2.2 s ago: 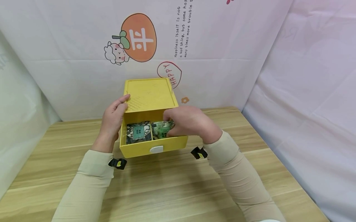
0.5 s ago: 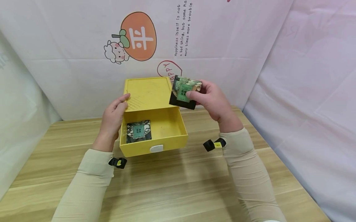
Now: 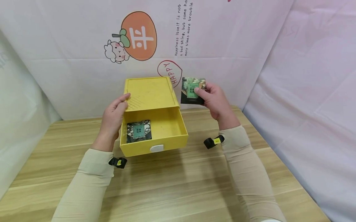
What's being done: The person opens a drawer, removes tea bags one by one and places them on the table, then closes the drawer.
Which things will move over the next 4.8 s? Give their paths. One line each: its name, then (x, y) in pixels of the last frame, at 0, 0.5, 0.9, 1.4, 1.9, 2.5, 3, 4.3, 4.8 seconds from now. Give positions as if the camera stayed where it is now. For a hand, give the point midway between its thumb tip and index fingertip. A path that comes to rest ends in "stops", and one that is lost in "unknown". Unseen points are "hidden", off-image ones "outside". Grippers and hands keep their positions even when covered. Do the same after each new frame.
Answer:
light green and black tea bag: (193, 91) (193, 98) (189, 104) (187, 112) (186, 117) (187, 121) (187, 122) stops
right hand: (198, 88) (198, 97) (195, 104) (193, 113) (193, 120) (194, 126) (194, 129) (196, 128) (196, 121)

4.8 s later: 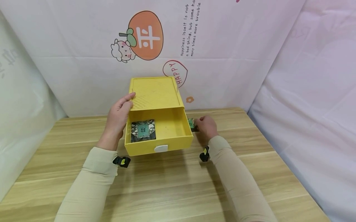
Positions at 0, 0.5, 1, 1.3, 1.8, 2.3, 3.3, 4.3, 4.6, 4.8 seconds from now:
right hand: (200, 122) (202, 107) (193, 96) (187, 96) (173, 104) (165, 118) (163, 134) (156, 133) stops

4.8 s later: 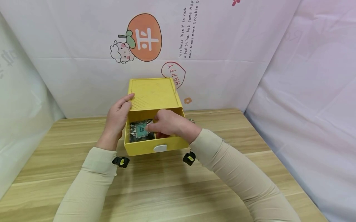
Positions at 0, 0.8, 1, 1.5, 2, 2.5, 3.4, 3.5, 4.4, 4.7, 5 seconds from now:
teal and black floral tea bag: (142, 130) (140, 130) (140, 130) (141, 130) (143, 130) (149, 126) (157, 113) (158, 112) (174, 98) (183, 95) (189, 93)
right hand: (154, 132) (150, 133) (149, 133) (152, 133) (154, 131) (160, 126) (172, 113) (173, 112) (184, 98) (191, 94) (197, 93)

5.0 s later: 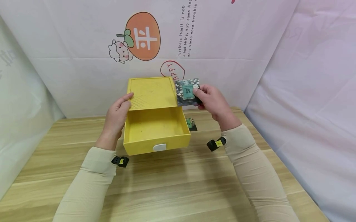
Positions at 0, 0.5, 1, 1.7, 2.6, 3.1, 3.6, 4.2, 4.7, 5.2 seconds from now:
teal and black floral tea bag: (189, 92) (197, 93) (201, 98) (204, 108) (206, 118) (205, 122) stops
right hand: (197, 92) (205, 94) (210, 100) (211, 110) (212, 120) (212, 124) (215, 128) stops

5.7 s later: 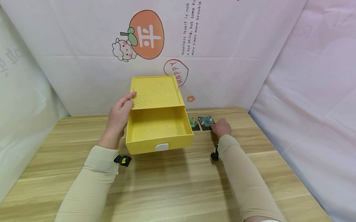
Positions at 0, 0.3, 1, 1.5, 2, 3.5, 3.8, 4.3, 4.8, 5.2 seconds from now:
right hand: (220, 125) (220, 125) (220, 124) (219, 123) (218, 115) (196, 101) (190, 105) (180, 117) (167, 133) (161, 144)

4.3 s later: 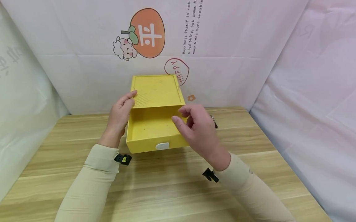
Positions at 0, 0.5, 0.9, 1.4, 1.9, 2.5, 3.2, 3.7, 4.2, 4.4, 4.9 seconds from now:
yellow drawer with white handle: (160, 131) (160, 131) (160, 131) (160, 131) (160, 131) (160, 128) (158, 124) (158, 121) stops
right hand: (181, 117) (168, 132) (161, 144) (159, 148) (161, 145) (160, 140) (159, 133) (159, 128) (158, 123) (158, 120) (158, 117)

